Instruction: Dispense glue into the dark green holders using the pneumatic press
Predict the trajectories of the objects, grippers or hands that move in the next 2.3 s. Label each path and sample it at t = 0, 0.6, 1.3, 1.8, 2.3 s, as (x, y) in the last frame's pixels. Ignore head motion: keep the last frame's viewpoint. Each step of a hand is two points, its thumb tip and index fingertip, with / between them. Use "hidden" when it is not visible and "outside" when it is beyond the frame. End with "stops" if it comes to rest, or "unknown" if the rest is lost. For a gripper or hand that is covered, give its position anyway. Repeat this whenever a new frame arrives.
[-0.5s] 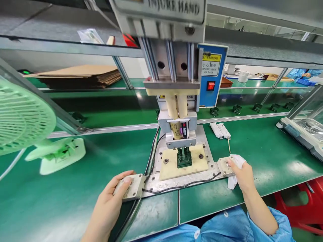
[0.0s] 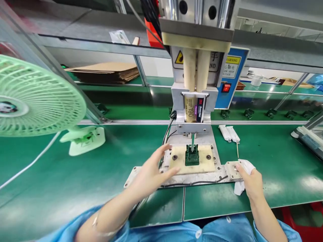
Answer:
white wiping cloth: (244, 172) (245, 172) outside outside (249, 230)
dark green plastic holder: (192, 156) (188, 184) hidden hidden (175, 235)
left hand: (177, 166)/(170, 146) (192, 167)/(191, 179) unknown
right hand: (236, 165)/(238, 165) (237, 163)/(240, 164) outside outside (236, 228)/(234, 228)

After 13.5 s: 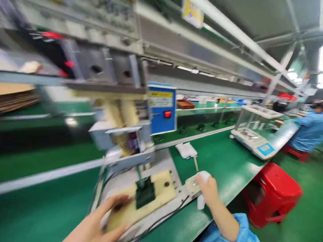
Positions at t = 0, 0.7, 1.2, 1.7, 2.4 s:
white wiping cloth: (203, 183) (206, 186) (208, 184) outside outside
dark green plastic holder: (145, 192) (145, 199) outside outside outside
left hand: (133, 213)/(134, 198) (148, 200)/(148, 190) outside outside outside
right hand: (196, 178)/(197, 182) (199, 180)/(201, 181) (200, 178)/(204, 177) outside outside

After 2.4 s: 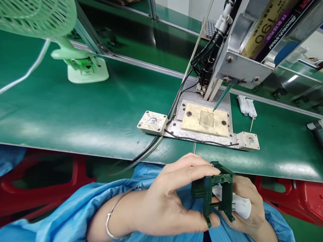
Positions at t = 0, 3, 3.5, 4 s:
white wiping cloth: (237, 203) hidden (253, 149) (253, 153)
dark green plastic holder: (214, 190) (168, 60) stops
dark green plastic holder: (108, 38) hidden hidden (194, 131)

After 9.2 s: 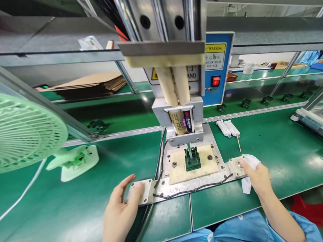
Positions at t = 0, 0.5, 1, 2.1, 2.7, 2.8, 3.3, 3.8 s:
white wiping cloth: (249, 168) (250, 167) (254, 166) outside outside outside outside outside
dark green plastic holder: (192, 159) (193, 158) (190, 191) outside outside outside (197, 239) outside
left hand: (140, 181)/(136, 177) (194, 167)/(190, 150) (198, 186)/(191, 191) outside/(196, 241) outside/(194, 230) outside/(192, 225) outside/(191, 220) outside/(190, 213)
right hand: (239, 160)/(241, 161) (240, 160)/(242, 161) (243, 162)/(247, 162) outside outside outside outside outside

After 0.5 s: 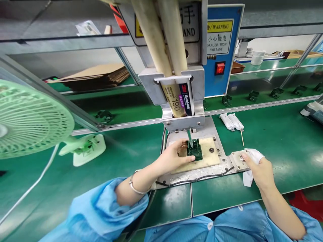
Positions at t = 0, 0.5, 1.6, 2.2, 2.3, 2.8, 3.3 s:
white wiping cloth: (252, 161) (256, 161) outside outside outside outside outside
dark green plastic holder: (194, 150) (190, 181) outside (200, 239) (196, 228) (195, 225) (191, 229)
left hand: (195, 158)/(191, 142) (198, 177)/(192, 181) outside/(193, 228) outside/(192, 218) outside/(190, 213) outside/(190, 209) outside/(189, 202)
right hand: (242, 154)/(244, 155) (245, 156)/(249, 156) outside outside outside outside outside

